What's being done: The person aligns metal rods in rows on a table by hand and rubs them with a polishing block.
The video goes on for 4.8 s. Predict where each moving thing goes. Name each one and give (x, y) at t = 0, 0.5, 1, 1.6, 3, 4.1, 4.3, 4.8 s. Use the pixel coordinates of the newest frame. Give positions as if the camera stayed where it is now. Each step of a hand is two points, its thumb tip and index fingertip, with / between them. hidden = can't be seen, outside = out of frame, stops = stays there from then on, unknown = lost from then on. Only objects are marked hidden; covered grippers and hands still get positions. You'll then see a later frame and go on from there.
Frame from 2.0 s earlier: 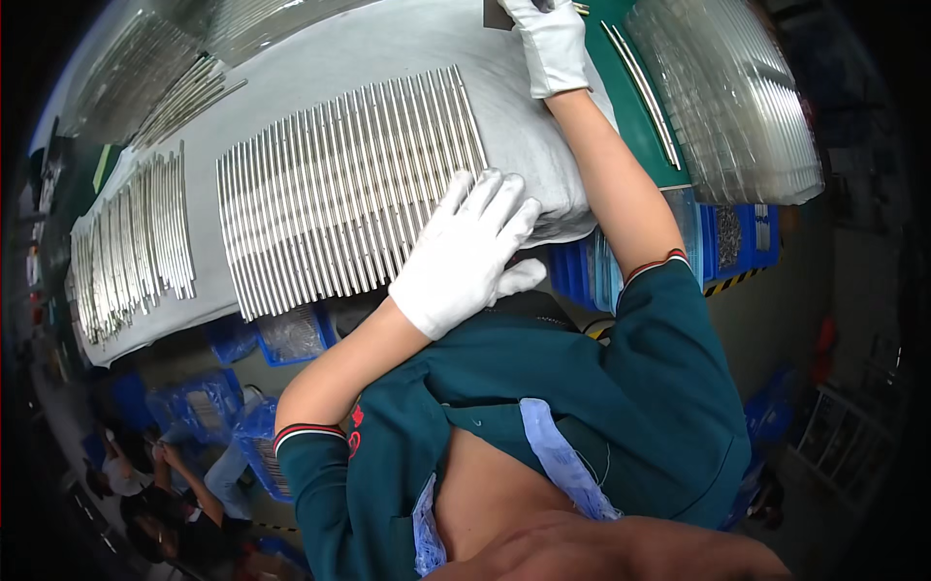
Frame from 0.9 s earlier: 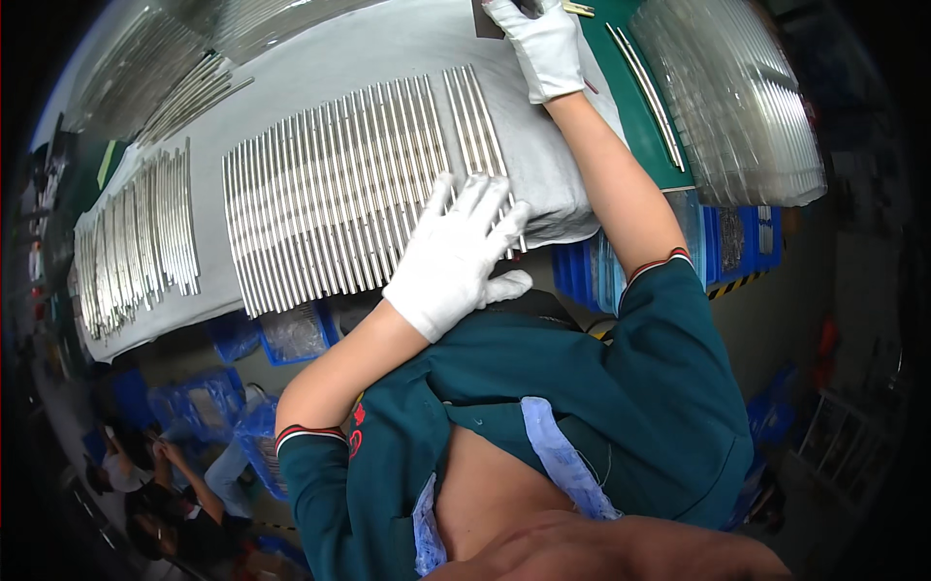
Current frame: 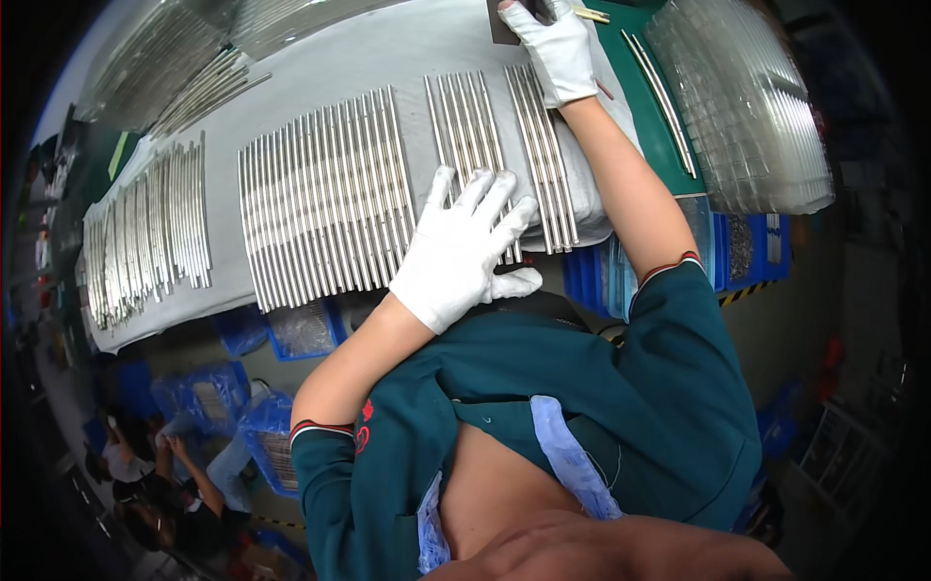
dark gray polishing block: (509, 19) (509, 22) (517, 12) (517, 11) (458, 41) (486, 143) (458, 152) (550, 35)
left hand: (530, 284)/(525, 197) (487, 286)/(468, 201) (442, 276)/(397, 198) (493, 295)/(469, 205) (458, 261)/(462, 199) (499, 272)/(466, 213) (498, 270)/(465, 212) (490, 269)/(467, 211)
right hand: (502, 15)/outside (504, 15)/outside (509, 17)/outside (508, 16)/outside (486, 60)/(496, 5) (524, 157)/(491, 114) (508, 164)/(473, 125) (554, 65)/(587, 19)

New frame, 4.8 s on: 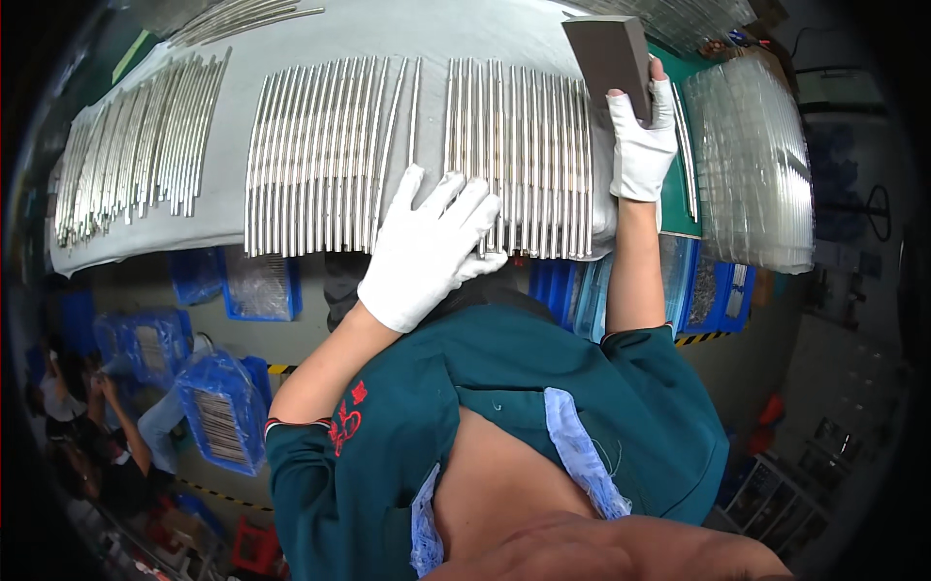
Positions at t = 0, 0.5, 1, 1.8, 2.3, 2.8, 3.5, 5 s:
dark gray polishing block: (608, 61) (535, 100) (502, 147) outside (568, 8) (560, 13) (554, 11) (548, 9)
left hand: (495, 261)/(489, 199) (455, 243)/(479, 194) (464, 252)/(482, 208) (480, 255)/(481, 189) (469, 238)/(439, 163) (409, 253)/(364, 168) (416, 269)/(373, 184) (403, 231)/(408, 185)
right hand: (604, 88)/(645, 58) (559, 133)/(566, 83) (526, 166)/(495, 120) (572, 23)/outside (573, 27)/outside (567, 31)/outside stops

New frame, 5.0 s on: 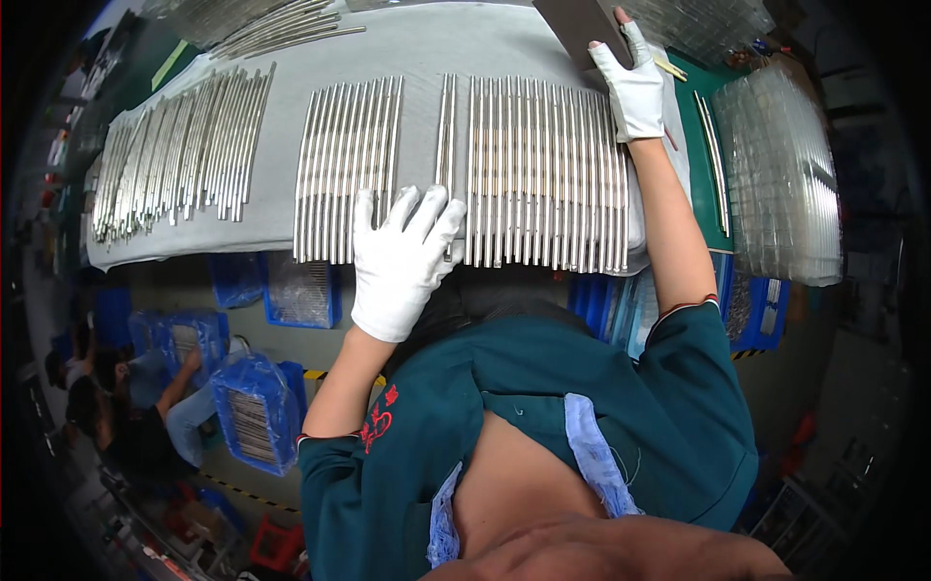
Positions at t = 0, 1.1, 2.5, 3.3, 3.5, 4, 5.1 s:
dark gray polishing block: (580, 28) (491, 119) (522, 13) (587, 15) stops
row of shiny metal rods: (461, 171) (459, 167) (468, 171) (463, 172) (467, 172) (460, 163) (485, 164)
left hand: (448, 244)/(453, 200) (491, 261)/(471, 219) (461, 273)/(413, 190) (463, 291)/(423, 202) (433, 278)/(383, 202) (456, 287)/(409, 194) (426, 245)/(372, 169)
right hand: (595, 54)/(625, 18) (522, 130)/(487, 90) (559, 11)/outside (597, 34)/(625, 4) (592, 34)/(621, 3) stops

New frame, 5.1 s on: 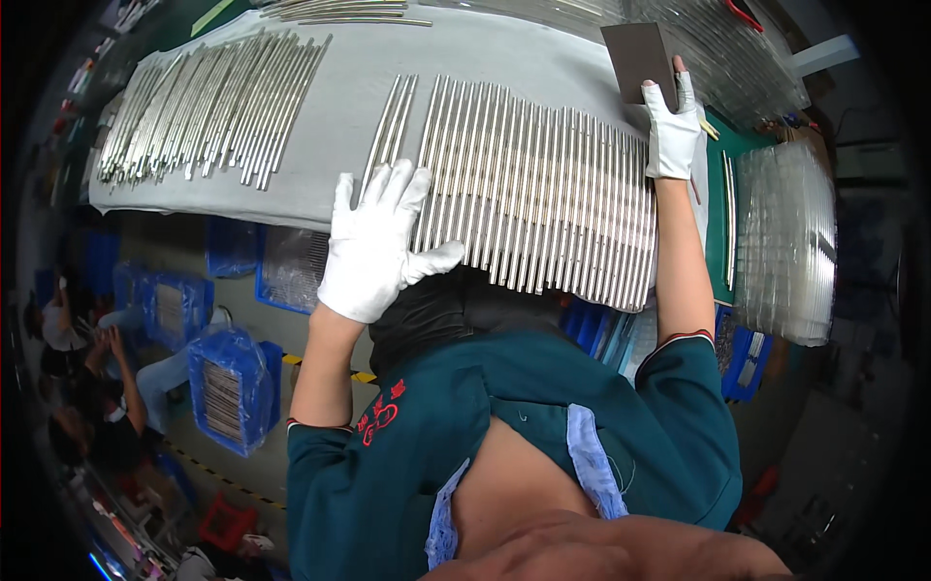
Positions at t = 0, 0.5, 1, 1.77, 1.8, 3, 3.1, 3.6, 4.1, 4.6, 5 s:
dark gray polishing block: (639, 62) (576, 39) (379, 54) (500, 34) (511, 38) (573, 54) (595, 66) (604, 80) (646, 75) (635, 78) (598, 146)
left hand: (453, 252)/(412, 166) (458, 272)/(423, 176) (446, 275)/(425, 185) (384, 300)/(344, 258) (380, 303)/(342, 266) (297, 328)/(293, 306) (256, 336)/(250, 312) (290, 233)/(291, 198) (420, 134)/(403, 122) (373, 137)/(373, 121) (325, 122)/(363, 96)
right hand: (642, 78)/(673, 56) (606, 50)/(603, 23) (409, 29)/(389, 25) (525, 29)/(506, 22) (537, 29)/(521, 22) (603, 52)/(587, 35) (622, 64)/(610, 46) (623, 88)/(623, 65) (659, 89)/(682, 68) (653, 96)/(674, 74) (620, 176)/(627, 125)

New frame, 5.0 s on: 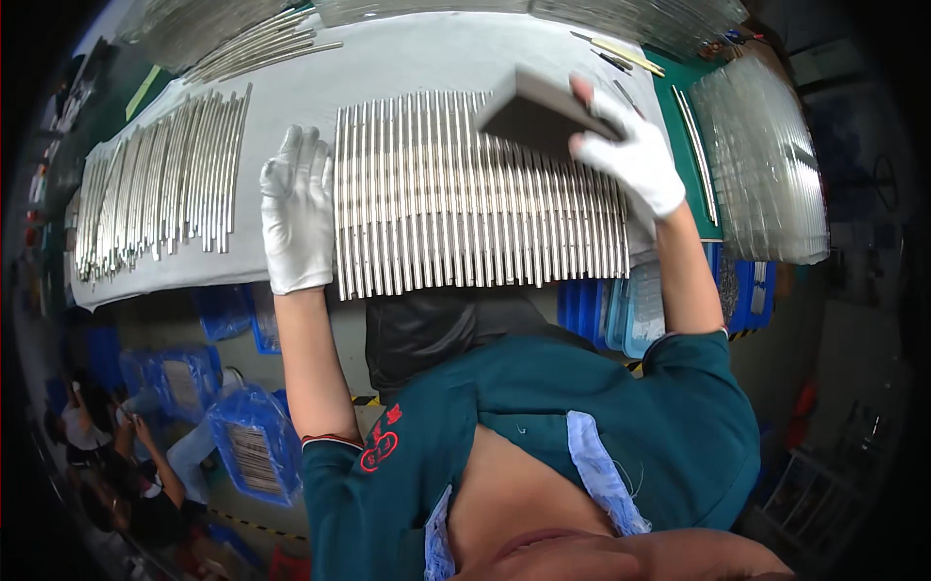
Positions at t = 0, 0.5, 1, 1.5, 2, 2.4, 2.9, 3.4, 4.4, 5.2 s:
dark gray polishing block: (538, 116) (462, 201) (499, 198) (512, 198) (556, 17) (534, 29) (485, 84) (439, 128) (521, 133) (455, 116)
left hand: (260, 171)/(294, 133) (277, 163)/(309, 128) (283, 161)/(315, 124) (284, 153)/(320, 120) (408, 277)/(368, 211) (424, 303)/(383, 218) (393, 243)/(372, 191) (406, 230)/(385, 186) (407, 279)/(397, 229) (419, 301)/(398, 255)
right hand: (567, 140)/(563, 86) (499, 231)/(465, 193) (536, 221)/(505, 180) (555, 220)/(522, 178) (573, 32)/outside (549, 40)/(563, 7) (512, 102)/(507, 53) (477, 146)/(443, 107) (550, 157)/(521, 110) (489, 144)/(458, 85)

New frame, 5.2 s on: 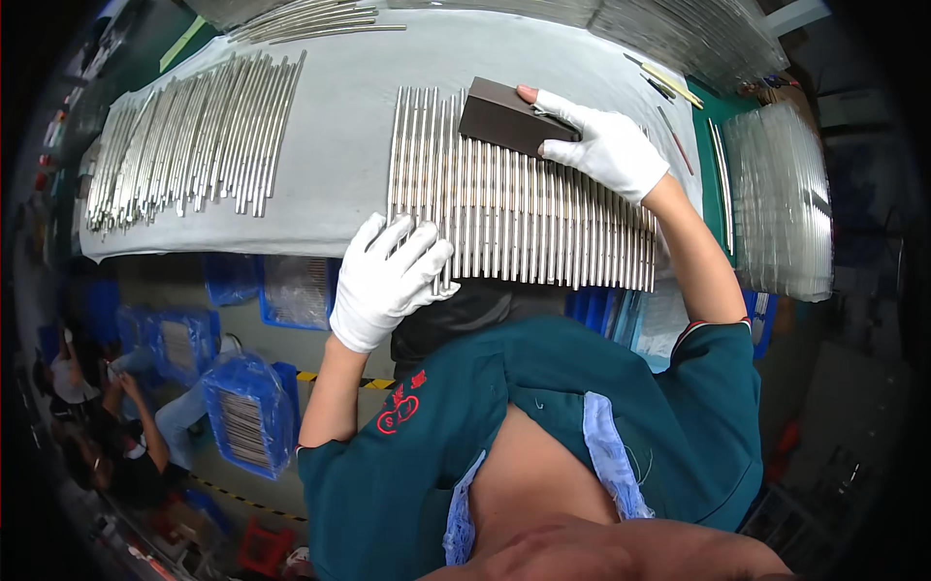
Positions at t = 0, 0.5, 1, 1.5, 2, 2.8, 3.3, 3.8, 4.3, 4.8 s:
dark gray polishing block: (512, 118) (438, 145) (515, 141) (480, 140) (632, 44) (628, 49) (584, 160) (532, 145) (578, 150) (579, 158)
left hand: (452, 289)/(440, 242) (469, 296)/(449, 254) (478, 299)/(456, 246) (481, 298)/(458, 248) (457, 295)/(438, 245) (472, 289)/(457, 208) (433, 229)/(420, 184) (444, 231)/(429, 187) (435, 226)/(428, 184) (423, 223)/(416, 182)
right hand: (540, 149)/(518, 88) (487, 158)/(438, 117) (554, 158)/(513, 100) (523, 164)/(484, 111) (637, 77)/(666, 33) (626, 77)/(660, 46) (614, 185)/(593, 132) (563, 167)/(532, 120) (609, 174)/(586, 126) (618, 185)/(595, 136)

